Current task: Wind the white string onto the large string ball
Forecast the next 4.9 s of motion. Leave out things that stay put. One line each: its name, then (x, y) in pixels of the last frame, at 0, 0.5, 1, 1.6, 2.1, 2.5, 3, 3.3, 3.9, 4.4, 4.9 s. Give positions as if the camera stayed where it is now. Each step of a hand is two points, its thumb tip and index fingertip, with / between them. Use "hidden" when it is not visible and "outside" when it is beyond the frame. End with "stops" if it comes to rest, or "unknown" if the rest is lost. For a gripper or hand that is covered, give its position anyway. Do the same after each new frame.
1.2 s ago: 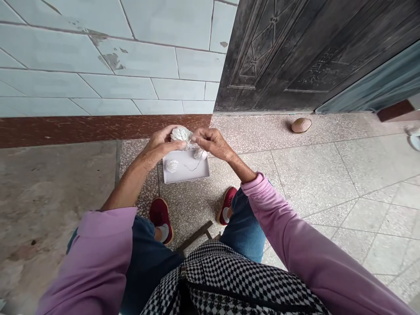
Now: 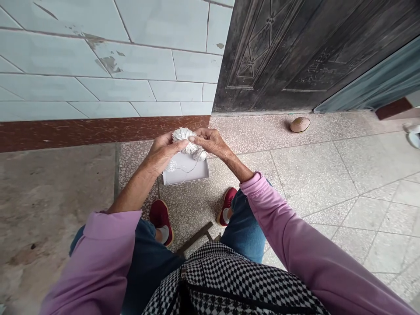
large white string ball: (184, 139) (191, 140) (183, 129) (184, 139) (184, 135) (176, 129) (187, 139) (187, 138) (175, 130) (190, 143) (180, 130)
white string: (190, 136) (200, 129) (187, 144) (193, 136) (197, 130) (180, 147) (196, 133) (199, 131) (178, 148) (196, 133) (190, 142)
left hand: (191, 141)/(186, 138) (194, 141)/(191, 137) (189, 132)/(178, 126) (192, 142)/(185, 135) (185, 134)/(183, 129) (183, 136)/(169, 124) (193, 141)/(189, 136) (188, 139)/(186, 134) (184, 136)/(172, 121) (192, 140)/(191, 140) (182, 135)/(171, 122)
right hand: (176, 135)/(194, 142) (191, 127)/(201, 130) (182, 137)/(188, 141) (185, 130)/(198, 141) (188, 129)/(197, 139) (177, 154)/(181, 161) (189, 128)/(205, 135) (192, 126)/(202, 134) (170, 158)/(183, 163) (194, 125)/(201, 134) (186, 140)/(192, 149)

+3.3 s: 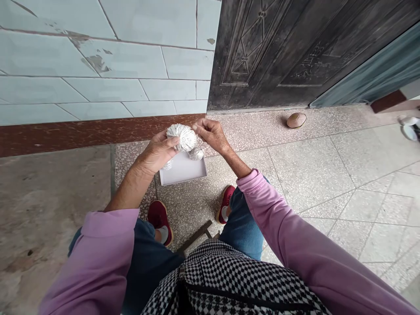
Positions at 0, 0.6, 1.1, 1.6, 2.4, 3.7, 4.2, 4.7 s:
large white string ball: (182, 137) (169, 129) (185, 142) (174, 129) (186, 141) (175, 137) (186, 145) (163, 127)
white string: (194, 129) (173, 148) (191, 131) (186, 141) (192, 132) (187, 140) (193, 131) (175, 148)
small white string ball: (167, 164) (165, 163) (170, 163) (167, 163) (171, 175) (170, 171) stops
left hand: (182, 138)/(181, 133) (178, 135)/(165, 121) (186, 139)/(187, 139) (176, 134)/(165, 122) (185, 137)/(187, 135) (180, 142)/(174, 129) (181, 142)/(183, 142) (170, 131)/(157, 119)
right hand: (187, 125)/(197, 133) (166, 158)/(179, 162) (189, 124)/(196, 133) (181, 139)/(187, 148) (177, 127)/(200, 133) (178, 139)/(194, 146) (183, 125)/(204, 133) (164, 155)/(185, 159)

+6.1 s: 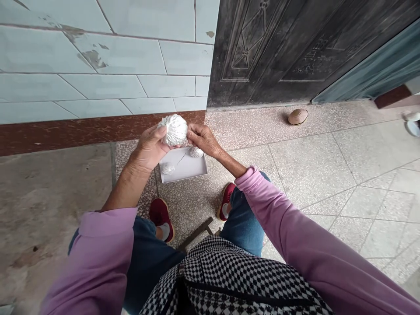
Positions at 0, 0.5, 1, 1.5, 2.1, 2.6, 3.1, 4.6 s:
large white string ball: (173, 130) (171, 132) (171, 129) (165, 121) (168, 138) (150, 113) (164, 133) (176, 146)
white string: (187, 132) (183, 138) (187, 126) (181, 140) (177, 123) (170, 124) (170, 134) (176, 133)
small white string ball: (168, 169) (167, 172) (168, 174) (162, 182) (161, 184) (166, 171) (168, 172) (186, 165)
left hand: (167, 126)/(171, 126) (179, 137)/(171, 126) (167, 129)/(170, 121) (162, 120)/(161, 116) (174, 141)/(173, 130) (152, 116)/(149, 111) (173, 135)/(164, 127) (174, 149)/(177, 138)
right hand: (173, 125)/(186, 139) (172, 136)/(186, 145) (179, 123)/(188, 133) (171, 145)/(182, 155) (167, 118)/(183, 128) (162, 121)/(176, 131) (156, 130)/(176, 140) (163, 123)/(185, 132)

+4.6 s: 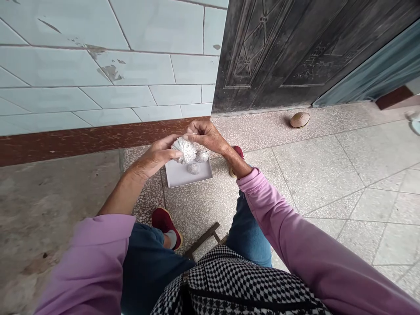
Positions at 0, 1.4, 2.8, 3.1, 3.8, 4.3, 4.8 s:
large white string ball: (184, 151) (138, 124) (172, 132) (161, 132) (186, 148) (186, 144) (172, 135)
white string: (184, 137) (177, 130) (179, 148) (174, 145) (186, 133) (188, 130) (186, 135)
small white string ball: (194, 168) (173, 172) (175, 171) (183, 166) (188, 164) stops
left hand: (183, 153)/(185, 143) (141, 126)/(125, 119) (176, 139)/(168, 121) (173, 139)/(157, 123) (188, 142)/(188, 137) (189, 142)/(187, 138) (178, 132)/(167, 130)
right hand: (172, 128)/(192, 136) (199, 141)/(203, 143) (176, 148)/(182, 155) (171, 150)/(180, 157) (177, 124)/(194, 135) (174, 118)/(195, 132) (174, 133)/(185, 141)

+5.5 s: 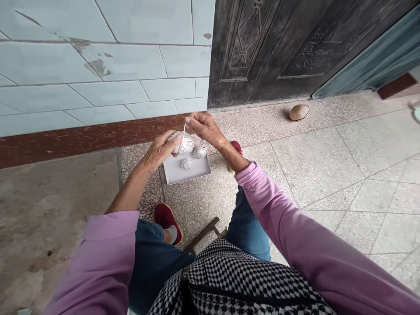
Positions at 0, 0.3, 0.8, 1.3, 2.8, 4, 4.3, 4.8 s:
large white string ball: (182, 143) (178, 138) (155, 126) (184, 144) (181, 146) (180, 147) (158, 128) (163, 132)
white string: (184, 129) (183, 123) (169, 138) (186, 125) (180, 131) (181, 130) (175, 135) (174, 139)
small white string ball: (186, 164) (184, 169) (186, 173) (203, 163) (198, 166) (170, 176) stops
left hand: (185, 135)/(182, 140) (176, 132)/(176, 130) (164, 124)/(148, 119) (187, 142)/(185, 141) (182, 146)/(183, 135) (181, 144)/(182, 136) (158, 128)/(152, 121) (174, 134)/(158, 125)
right hand: (173, 110)/(191, 128) (169, 113)/(189, 130) (163, 144)/(176, 151) (174, 108)/(190, 126) (166, 125)/(185, 133) (168, 120)/(188, 132) (168, 137)/(179, 144) (159, 136)/(178, 147)

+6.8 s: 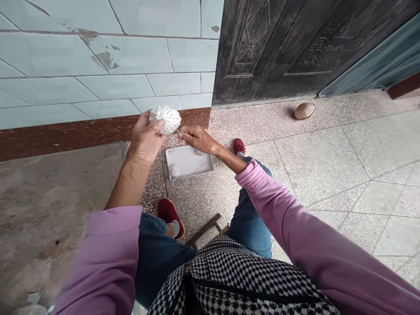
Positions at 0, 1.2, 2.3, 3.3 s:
large white string ball: (165, 120) (167, 121) (176, 126) (189, 139)
white string: (178, 132) (180, 135) (191, 126) (187, 124)
left hand: (168, 123)/(157, 113) (168, 123)/(161, 113) (176, 131)/(175, 118) (190, 150)/(190, 128)
right hand: (168, 131)/(181, 142) (169, 133)/(182, 143) (177, 123)/(189, 129) (177, 115)/(195, 126)

